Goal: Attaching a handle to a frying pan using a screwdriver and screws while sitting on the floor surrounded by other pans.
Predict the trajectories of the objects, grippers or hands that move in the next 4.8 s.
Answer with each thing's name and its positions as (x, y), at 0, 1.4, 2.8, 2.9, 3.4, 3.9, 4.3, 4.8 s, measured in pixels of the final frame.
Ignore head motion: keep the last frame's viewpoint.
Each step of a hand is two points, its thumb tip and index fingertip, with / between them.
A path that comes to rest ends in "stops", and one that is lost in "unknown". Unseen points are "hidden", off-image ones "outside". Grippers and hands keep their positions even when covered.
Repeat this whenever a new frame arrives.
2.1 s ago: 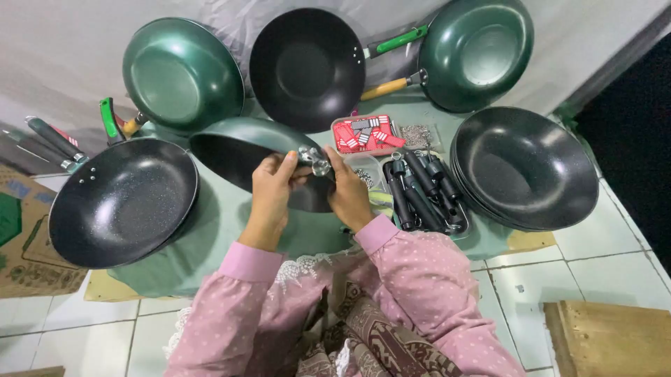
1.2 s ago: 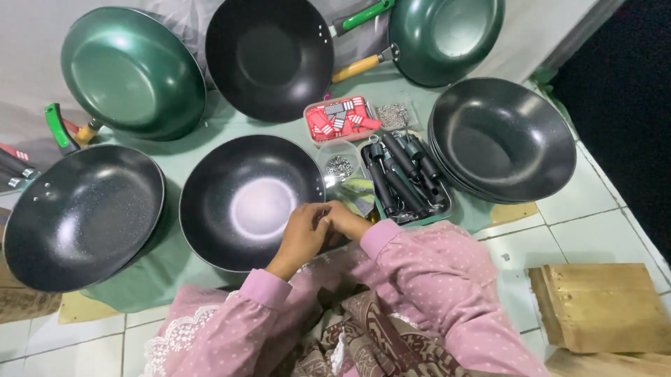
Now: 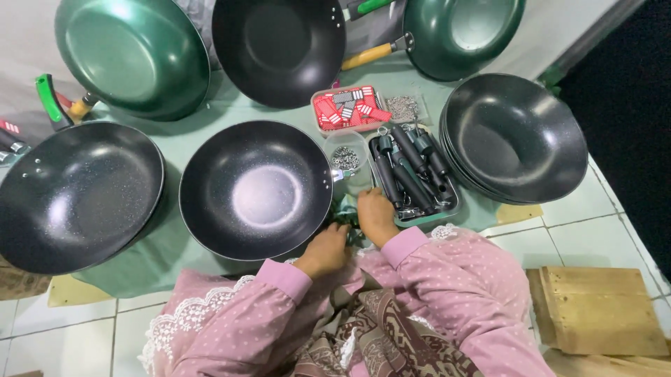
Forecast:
black speckled pan with metal bracket: (256, 191) (256, 191) (250, 205) stops
yellow-handled screwdriver: hidden (352, 192) (271, 184) stops
left hand: (347, 251)/(346, 227) (342, 202)/(352, 206) (258, 202)/(256, 192) (260, 201)/(257, 191) stops
right hand: (370, 198)/(370, 201) (335, 216)/(342, 191) (326, 175)/(326, 173) stops

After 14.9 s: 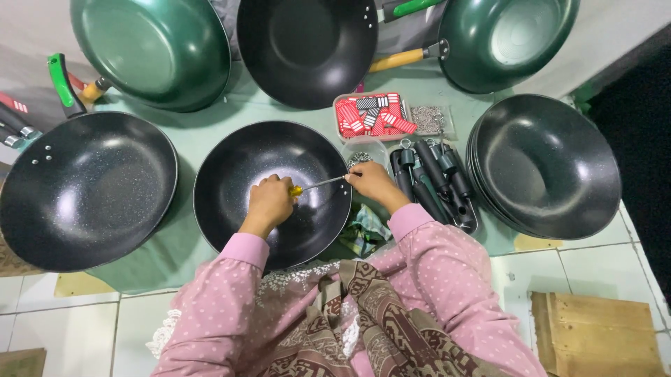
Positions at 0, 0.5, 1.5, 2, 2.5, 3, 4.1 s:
left hand: (292, 200)/(289, 188) (292, 201)/(289, 189) (294, 206)/(289, 195) (302, 216)/(298, 205) (290, 205)/(288, 191) (287, 208)/(288, 196) (283, 207)/(286, 196)

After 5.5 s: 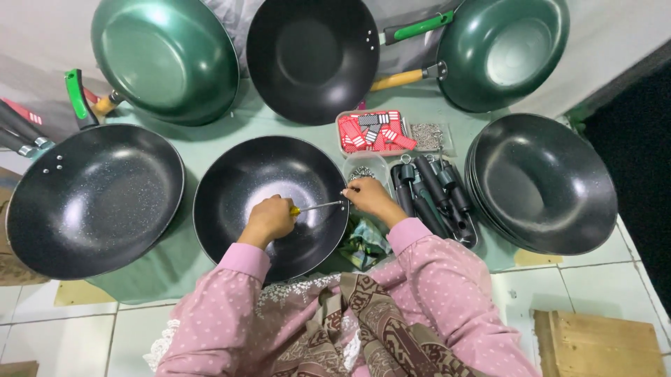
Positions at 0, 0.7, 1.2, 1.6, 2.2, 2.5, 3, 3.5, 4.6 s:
left hand: (290, 219)/(290, 210) (298, 225)/(293, 223) (297, 227)/(292, 220) (293, 223)/(289, 216) (295, 221)/(291, 215) (295, 222)/(291, 216) stops

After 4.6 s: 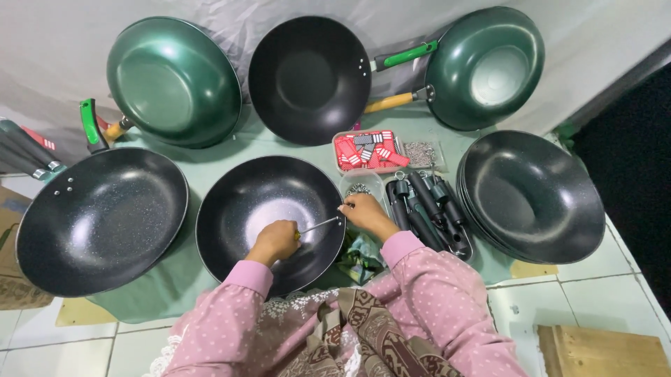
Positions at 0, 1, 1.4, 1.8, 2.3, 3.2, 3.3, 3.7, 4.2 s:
left hand: (295, 245)/(293, 237) (294, 243)/(289, 236) (291, 241)/(286, 232) (287, 239)/(282, 227) (284, 234)/(283, 225) (284, 236)/(282, 227) (286, 240)/(284, 230) (288, 239)/(285, 228) (287, 234)/(284, 224)

